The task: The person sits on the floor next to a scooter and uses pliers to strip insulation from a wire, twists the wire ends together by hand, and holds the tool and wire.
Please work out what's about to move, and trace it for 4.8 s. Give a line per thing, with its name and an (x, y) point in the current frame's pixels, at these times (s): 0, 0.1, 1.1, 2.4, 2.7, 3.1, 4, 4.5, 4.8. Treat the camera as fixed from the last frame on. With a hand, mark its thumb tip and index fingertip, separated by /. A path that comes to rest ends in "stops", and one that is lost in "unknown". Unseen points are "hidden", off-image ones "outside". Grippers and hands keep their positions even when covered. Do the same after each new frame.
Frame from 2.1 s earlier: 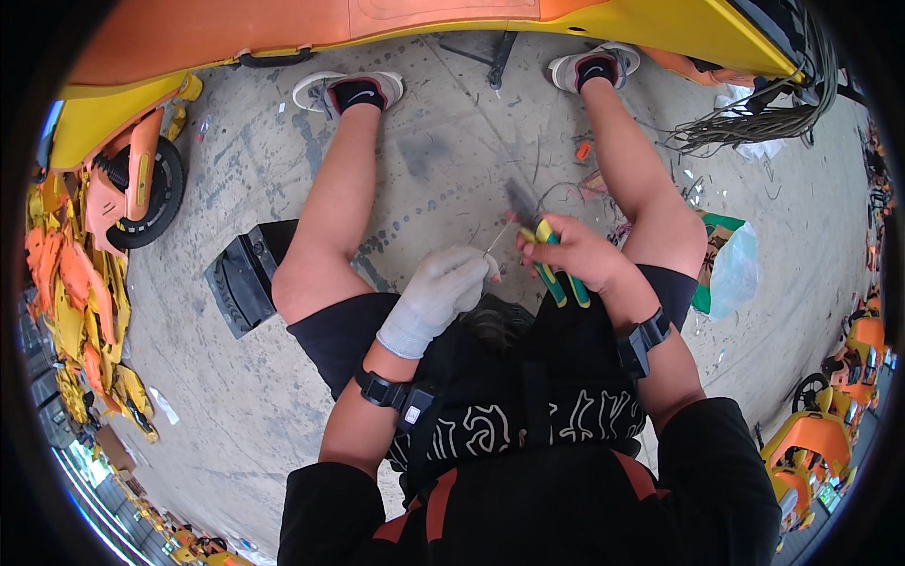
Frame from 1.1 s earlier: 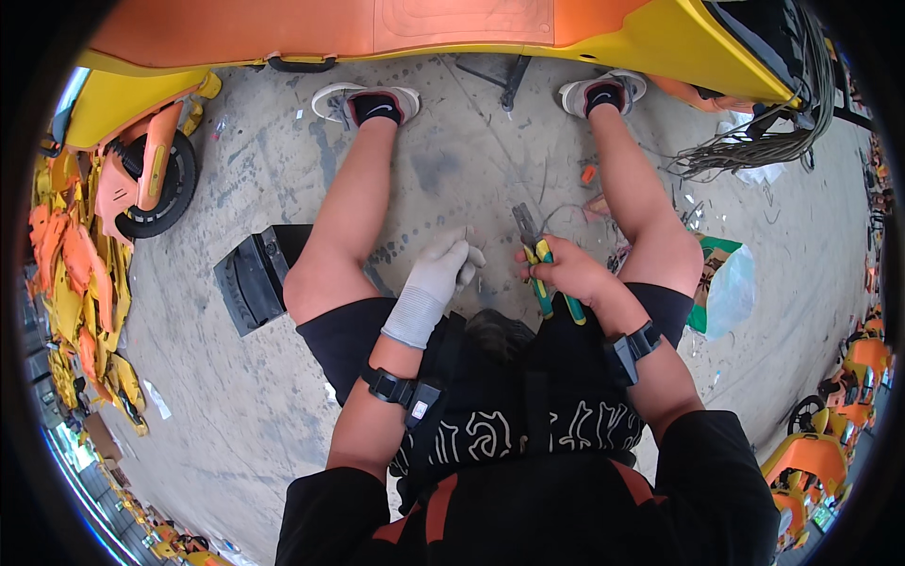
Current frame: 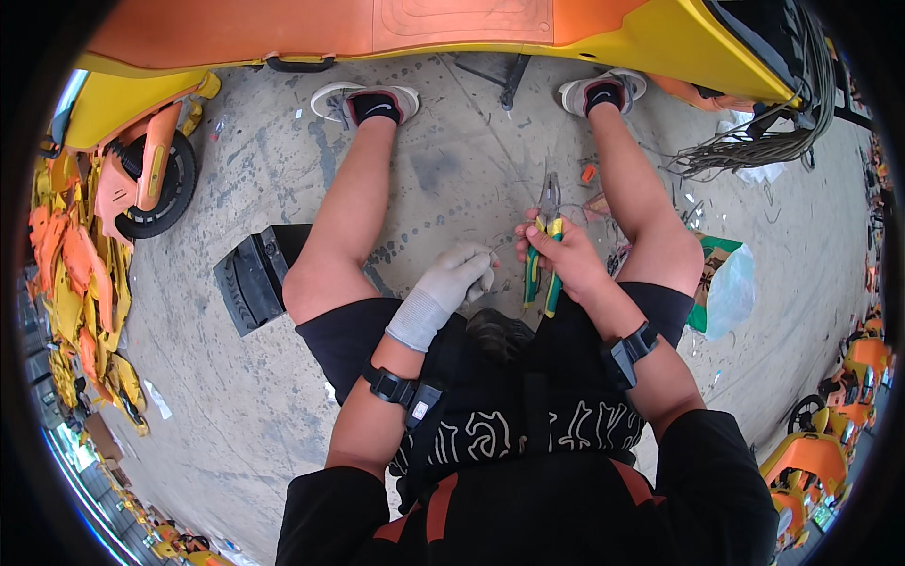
pliers with green and yellow handles: (547, 235) (544, 239) (526, 263) (525, 272) (525, 276) (545, 250) (548, 247) (533, 252) (538, 246)
thin piece of wire: (498, 246) (495, 240) (489, 253) (500, 267) (502, 276) (501, 251) (476, 231) (492, 245) (508, 253)
left hand: (487, 256)/(496, 268) (483, 252)/(492, 263) (479, 247)/(489, 257) (495, 262)/(501, 278) (494, 264)/(500, 277) (490, 267)/(497, 283) (463, 238)/(478, 248) (479, 248)/(492, 259) (498, 267)/(506, 279)
right hand: (529, 232)/(528, 221) (526, 238)/(524, 225) (511, 277)/(508, 260) (512, 286)/(512, 273) (509, 295)/(502, 287) (528, 264)/(516, 244) (536, 256)/(520, 234) (513, 265)/(507, 246) (514, 248)/(517, 236)

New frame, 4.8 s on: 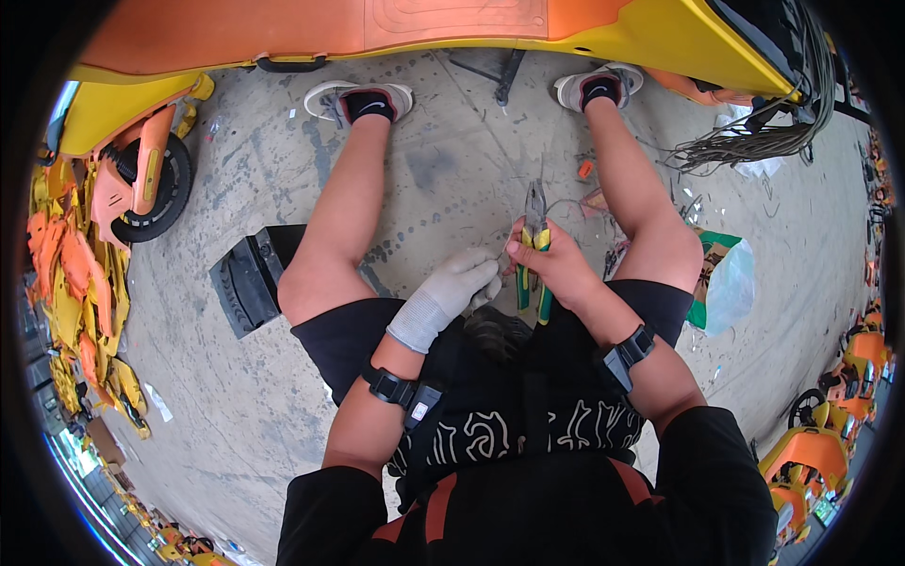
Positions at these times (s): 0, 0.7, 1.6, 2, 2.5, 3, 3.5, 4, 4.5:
pliers with green and yellow handles: (534, 243) (553, 229) (523, 260) (524, 260) (520, 260) (508, 264) (511, 269) (514, 271) (515, 277)
thin piece of wire: (503, 250) (503, 246) (476, 228) (489, 239) (495, 248) hidden hidden hidden hidden
left hand: (494, 265)/(502, 277) (490, 259)/(498, 272) (465, 238)/(478, 243) (480, 246)/(490, 254) (490, 255)/(498, 266) (482, 257)/(493, 269) stops
right hand: (510, 246)/(512, 234) (527, 227)/(533, 215) (508, 277)/(504, 260) (508, 275)/(504, 259) (505, 276)/(504, 265) (495, 272)/(495, 253) (496, 272)/(495, 254) (495, 288)/(494, 281) (496, 289)/(492, 286)

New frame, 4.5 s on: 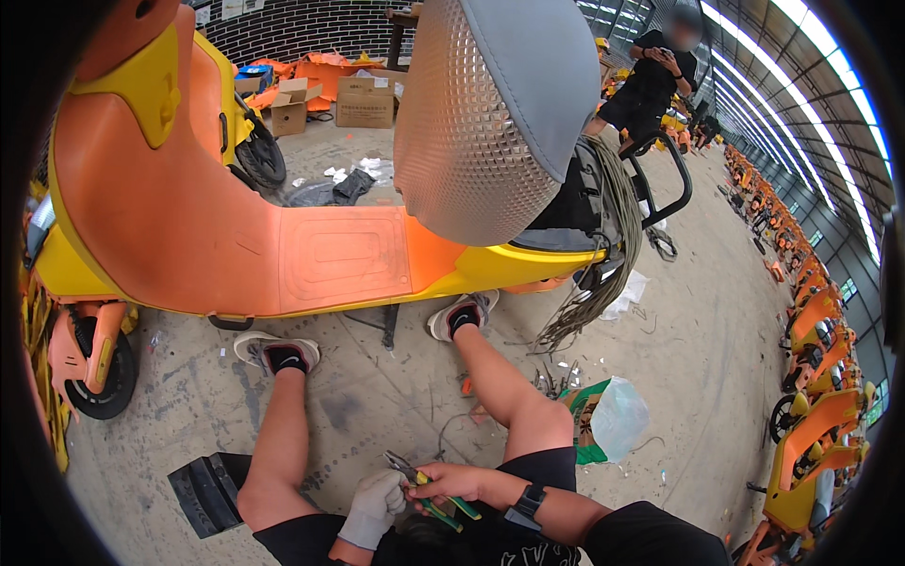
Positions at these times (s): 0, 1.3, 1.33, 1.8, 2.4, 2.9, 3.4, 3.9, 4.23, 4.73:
pliers with green and yellow handles: (423, 483) (434, 467) (435, 466) (439, 456) (443, 458) (436, 466) (431, 475) (450, 478) (451, 496) (402, 495)
left hand: (396, 476)/(402, 485) (395, 481)/(407, 490) (394, 481)/(406, 490) (396, 477)/(407, 483) (367, 458)/(372, 462) (401, 465)/(403, 465) (404, 474)/(414, 483) (425, 478)/(433, 485) (425, 494)/(433, 501) (385, 490)/(391, 498)
right hand: (410, 494)/(407, 493) (427, 475)/(406, 470) (428, 474)/(407, 466) (427, 463)/(412, 450) (431, 469)/(415, 453) (426, 481)/(415, 471) (420, 490)/(415, 483) (439, 493)/(438, 483) (442, 510)/(441, 489) (408, 509)/(401, 491)

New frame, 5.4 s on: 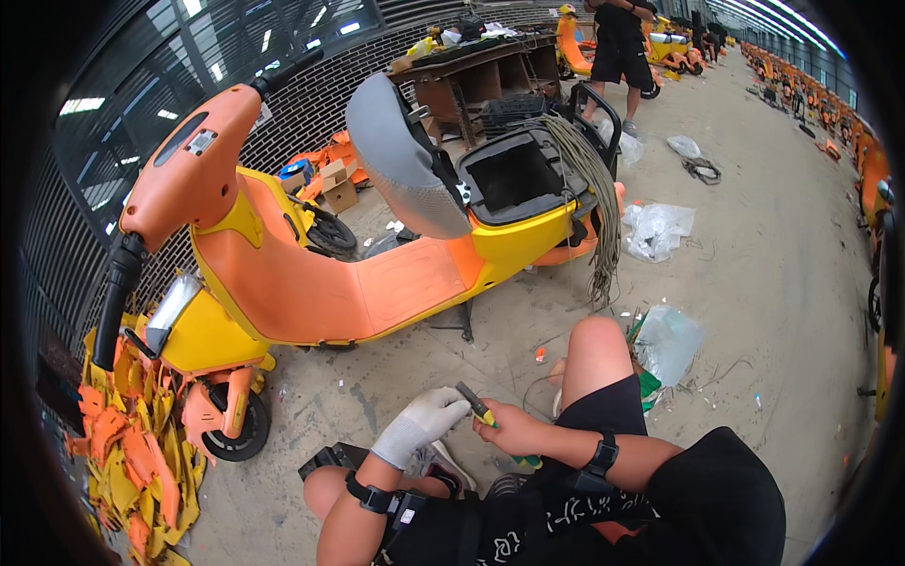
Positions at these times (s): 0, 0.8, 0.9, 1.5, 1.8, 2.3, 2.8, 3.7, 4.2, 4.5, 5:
pliers with green and yellow handles: (489, 419) (466, 358) (467, 361) (467, 354) (466, 356) (461, 359) (461, 363) (462, 371) (453, 370) (451, 374) (457, 366)
thin piece of wire: hidden hidden hidden (443, 355) hidden hidden hidden hidden (435, 380) (430, 384) (419, 365)
left hand: (465, 406)/(461, 411) (434, 352)/(443, 363) (436, 354)/(446, 365) (433, 356)/(447, 364) (432, 354)/(448, 364) (428, 358)/(439, 366) (427, 361)/(441, 368) (428, 374)/(430, 380) (426, 379)/(421, 390) (418, 384)/(416, 395) (414, 378)/(414, 387)
right hand: (476, 429)/(476, 418) (450, 372)/(454, 366) (453, 375)/(456, 370) (458, 365)/(448, 349) (458, 366)/(449, 351) (456, 369)/(439, 348) (462, 369)/(437, 350) (451, 387)/(446, 385) (448, 384)/(442, 390) (448, 389)/(434, 393) (447, 381)/(438, 375)

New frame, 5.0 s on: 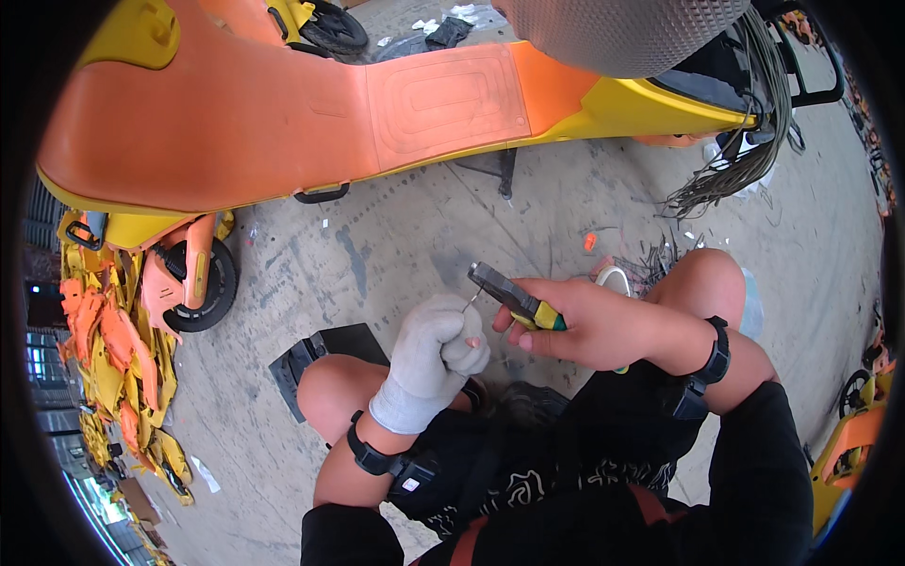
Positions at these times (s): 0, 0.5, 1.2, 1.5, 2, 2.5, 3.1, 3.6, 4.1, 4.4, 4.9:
pliers with green and yellow handles: (543, 317) (541, 322) (541, 326) (543, 326) (556, 318) (556, 318) (585, 236) (555, 319) (556, 317) (554, 320) (546, 314)
thin piece of wire: (472, 300) (458, 295) (462, 301) (464, 302) (478, 292) (482, 300) (447, 296) (473, 287) (488, 289) (485, 292) (479, 284)
left hand: (462, 326)/(460, 346) (446, 324)/(456, 345) (454, 329)/(461, 349) (453, 321)/(464, 346) (456, 300)/(498, 327) (469, 317)/(482, 324) (438, 307)/(454, 317) (458, 301)/(477, 311) (472, 306)/(490, 318) (474, 307)/(489, 318) (470, 315)/(488, 324)
right hand: (522, 345)/(503, 321) (523, 349)/(493, 310) (519, 358)/(501, 338) (521, 356)/(503, 335) (539, 342)/(503, 297) (545, 329)/(506, 286) (555, 263)/(539, 227) (539, 342)/(507, 293) (538, 343)/(505, 296) (535, 341)/(507, 303) (529, 329)/(500, 284)

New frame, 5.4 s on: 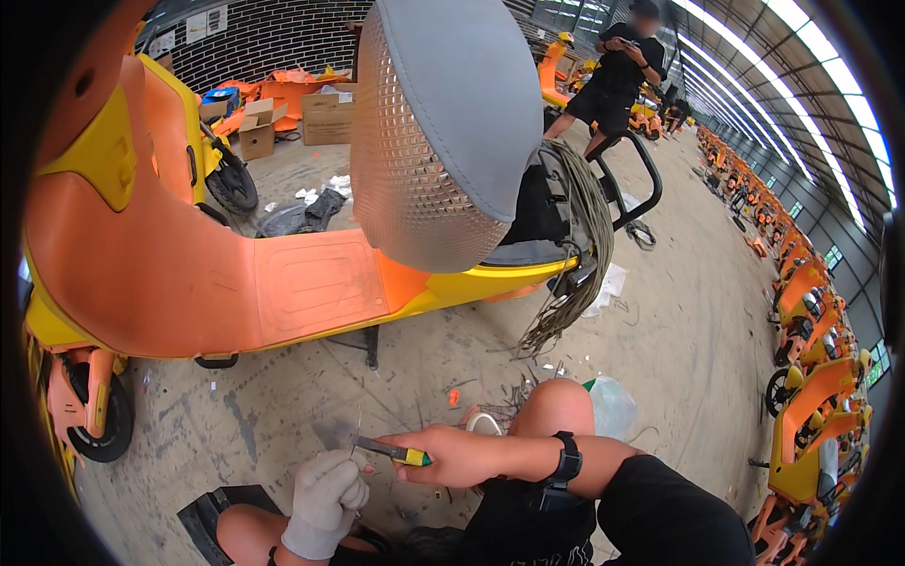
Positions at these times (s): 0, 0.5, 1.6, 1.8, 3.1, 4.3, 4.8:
pliers with green and yellow handles: (414, 457) (450, 395) (429, 460) (432, 461) (434, 473) (433, 478) (440, 468)
thin piece of wire: (353, 446) (346, 453) (378, 448) (382, 447) (395, 466) (403, 483) (392, 473)
left hand: (351, 467)/(364, 475) (346, 469)/(361, 474) (372, 465)/(389, 471) (373, 470)/(389, 472) (392, 480)/(397, 472) (408, 498)/(401, 495) (385, 493)/(380, 495)
right hand: (403, 472)/(373, 442) (431, 408)/(417, 383) (419, 475)/(389, 444) (421, 480)/(392, 453) (433, 467)/(392, 455) (429, 496)/(419, 481) (433, 486)/(432, 483)

